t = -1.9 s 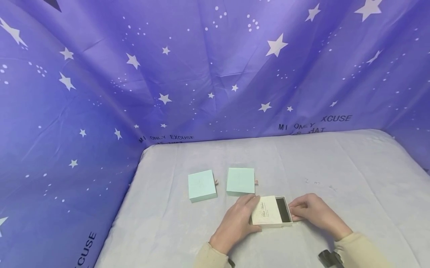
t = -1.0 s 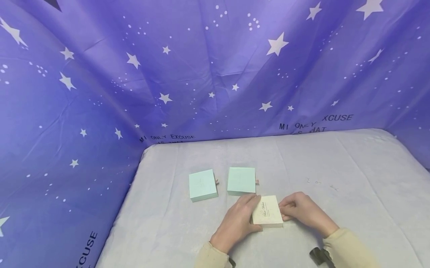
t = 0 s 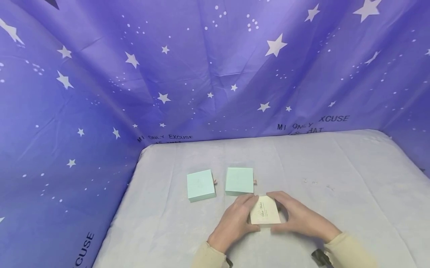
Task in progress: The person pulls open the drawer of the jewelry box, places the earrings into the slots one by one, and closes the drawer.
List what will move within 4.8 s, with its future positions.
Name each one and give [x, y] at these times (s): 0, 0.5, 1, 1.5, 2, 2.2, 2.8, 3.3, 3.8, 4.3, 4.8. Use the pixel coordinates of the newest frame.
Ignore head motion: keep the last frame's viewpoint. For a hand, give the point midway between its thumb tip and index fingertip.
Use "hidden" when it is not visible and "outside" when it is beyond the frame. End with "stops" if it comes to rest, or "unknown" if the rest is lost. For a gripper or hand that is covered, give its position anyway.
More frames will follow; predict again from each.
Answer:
cream jewelry box: [265, 211] [267, 212] [276, 206] [282, 198] [280, 188] [281, 186] [282, 185] stops
left hand: [265, 214] [266, 214] [273, 208] [279, 199] [280, 190] [281, 188] [280, 189] [281, 190] [270, 186] [252, 182] [241, 182]
right hand: [274, 211] [275, 211] [284, 206] [289, 198] [291, 190] [292, 188] [291, 188] [289, 186] [279, 183] [264, 180] [255, 181]

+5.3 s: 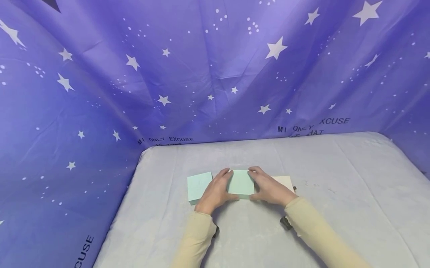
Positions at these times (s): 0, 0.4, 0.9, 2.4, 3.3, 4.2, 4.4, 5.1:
mint green jewelry box: [241, 184] [241, 183] [241, 185] [252, 210] [267, 219] [265, 213] stops
left hand: [241, 184] [241, 184] [240, 185] [248, 209] [262, 219] [263, 214] stops
right hand: [255, 184] [255, 184] [253, 186] [267, 218] [280, 228] [278, 218] [281, 212] [284, 213]

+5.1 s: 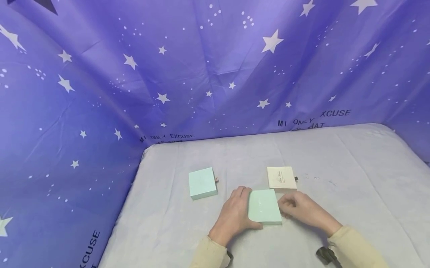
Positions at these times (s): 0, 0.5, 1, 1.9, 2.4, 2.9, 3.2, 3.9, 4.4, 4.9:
right hand: [284, 207] [284, 208] [287, 208] [305, 206] [307, 206] [310, 197] [312, 179] [322, 177] stops

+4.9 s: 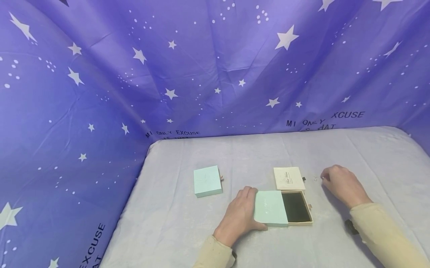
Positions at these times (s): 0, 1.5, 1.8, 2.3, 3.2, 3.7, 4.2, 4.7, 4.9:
small pearl earring: [322, 180] [313, 179] [311, 185] [304, 191] [294, 200] [294, 204] [295, 202] [290, 199] [290, 199]
right hand: [330, 180] [322, 180] [319, 187] [311, 195] [301, 204] [301, 208] [302, 205] [297, 201] [297, 202]

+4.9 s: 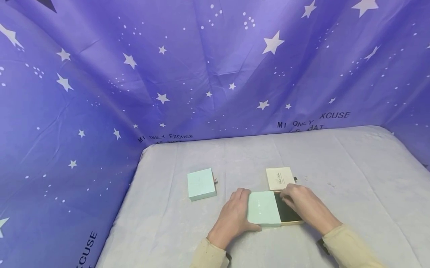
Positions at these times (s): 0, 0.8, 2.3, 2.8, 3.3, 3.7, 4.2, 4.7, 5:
right hand: [288, 201] [288, 202] [288, 201] [293, 197] [311, 180] [311, 179] [312, 179] [308, 176] [307, 177]

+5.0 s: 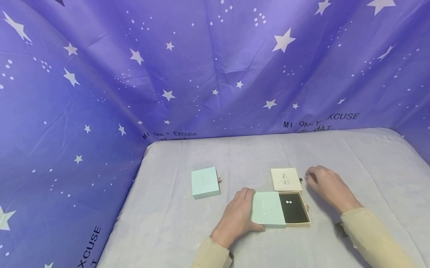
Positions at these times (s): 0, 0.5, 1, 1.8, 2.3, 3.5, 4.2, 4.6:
small pearl earring: [306, 177] [304, 183] [299, 194] [290, 209] [291, 214] stops
right hand: [313, 178] [311, 186] [307, 197] [298, 215] [299, 220] [301, 211] [312, 202] [310, 203]

